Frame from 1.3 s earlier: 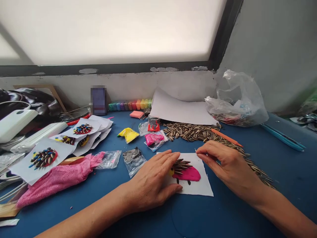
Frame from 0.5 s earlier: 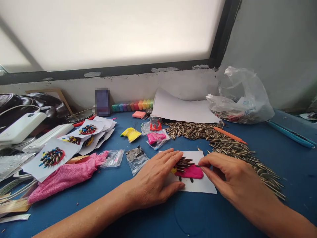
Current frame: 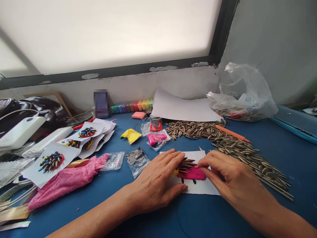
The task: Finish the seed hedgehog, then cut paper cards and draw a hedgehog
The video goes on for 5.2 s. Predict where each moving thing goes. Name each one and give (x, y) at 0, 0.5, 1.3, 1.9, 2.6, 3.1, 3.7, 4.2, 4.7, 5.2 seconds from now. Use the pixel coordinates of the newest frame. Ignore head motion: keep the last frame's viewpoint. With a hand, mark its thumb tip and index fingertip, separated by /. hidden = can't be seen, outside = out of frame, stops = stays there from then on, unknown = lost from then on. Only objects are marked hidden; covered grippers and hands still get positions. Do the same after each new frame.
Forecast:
striped sunflower seed: hidden hidden hidden hidden hidden hidden hidden hidden (191, 142) (198, 138)
right hand: (203, 165)/(195, 169) (200, 165)/(194, 170) (197, 163)/(191, 171) (205, 159)/(202, 164) (216, 140)/(211, 147) (206, 142)/(207, 148) (203, 137)/(198, 136) (203, 138)/(200, 142) (194, 141)/(188, 140) (202, 139)/(200, 143)

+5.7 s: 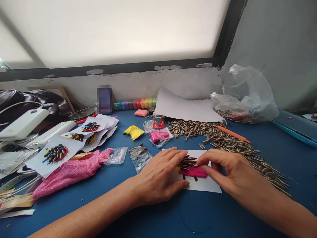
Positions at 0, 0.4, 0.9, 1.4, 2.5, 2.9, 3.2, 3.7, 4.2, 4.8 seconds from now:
striped sunflower seed: (202, 146) (202, 146) (202, 146) (202, 146) (202, 146) (202, 146) (202, 147) (206, 161) (194, 168) (190, 170)
right hand: (201, 162)/(197, 170) (201, 164)/(195, 171) (199, 164)/(191, 169) (196, 164)/(191, 172) (210, 146)/(206, 148) (207, 145)/(198, 148) (206, 144)/(203, 152) (208, 160)/(207, 168) (201, 168)/(194, 172) (196, 169)/(193, 176)

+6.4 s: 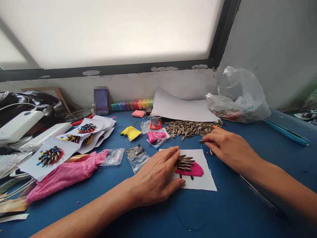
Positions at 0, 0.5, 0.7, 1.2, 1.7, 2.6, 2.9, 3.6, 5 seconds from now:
striped sunflower seed: (202, 141) (204, 138) (207, 146) (202, 156) (200, 160) (193, 161) stops
right hand: (208, 141)/(202, 143) (209, 136)/(205, 138) (209, 142)/(210, 152) (204, 155)/(202, 161) (204, 159)/(202, 165) (200, 159)/(194, 164) (198, 160)/(194, 167) (204, 152)/(194, 155) (210, 146)/(196, 144)

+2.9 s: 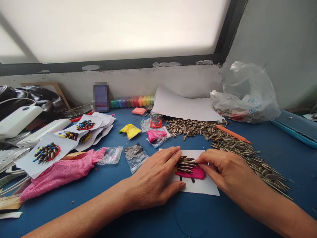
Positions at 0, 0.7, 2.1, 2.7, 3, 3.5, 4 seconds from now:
striped sunflower seed: hidden hidden hidden hidden (211, 145) (210, 145) (214, 152)
right hand: (199, 161)/(196, 169) (207, 154)/(196, 156) (214, 147)/(198, 144) (219, 143)/(215, 146) (216, 144)/(211, 146) (211, 142)/(211, 148) (218, 159)/(218, 163)

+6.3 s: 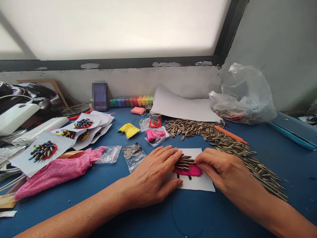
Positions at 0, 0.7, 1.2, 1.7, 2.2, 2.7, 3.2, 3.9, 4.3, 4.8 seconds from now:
striped sunflower seed: hidden hidden (212, 145) (212, 141) (208, 155) (199, 161) (196, 167) (193, 165) (190, 165) (189, 166)
right hand: (199, 161)/(195, 168) (223, 146)/(219, 148) (219, 145)/(214, 147) (214, 140)/(212, 146) (212, 154)/(208, 157) (204, 162)/(200, 166) (201, 165)/(198, 171) (200, 164)/(194, 169) (197, 165)/(192, 171) (196, 165)/(193, 173)

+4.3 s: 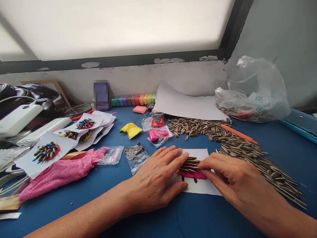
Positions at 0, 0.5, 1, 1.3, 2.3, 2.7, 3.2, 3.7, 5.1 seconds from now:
striped sunflower seed: hidden hidden hidden (218, 153) (216, 152) (217, 156) (213, 160) (204, 166) (200, 166)
right hand: (204, 168)/(198, 173) (202, 167)/(198, 176) (218, 152)/(219, 159) (230, 149)/(227, 152) (220, 153)/(216, 154) (221, 155)/(214, 157) (217, 159)/(218, 167) (211, 165)/(210, 173) (205, 165)/(201, 172)

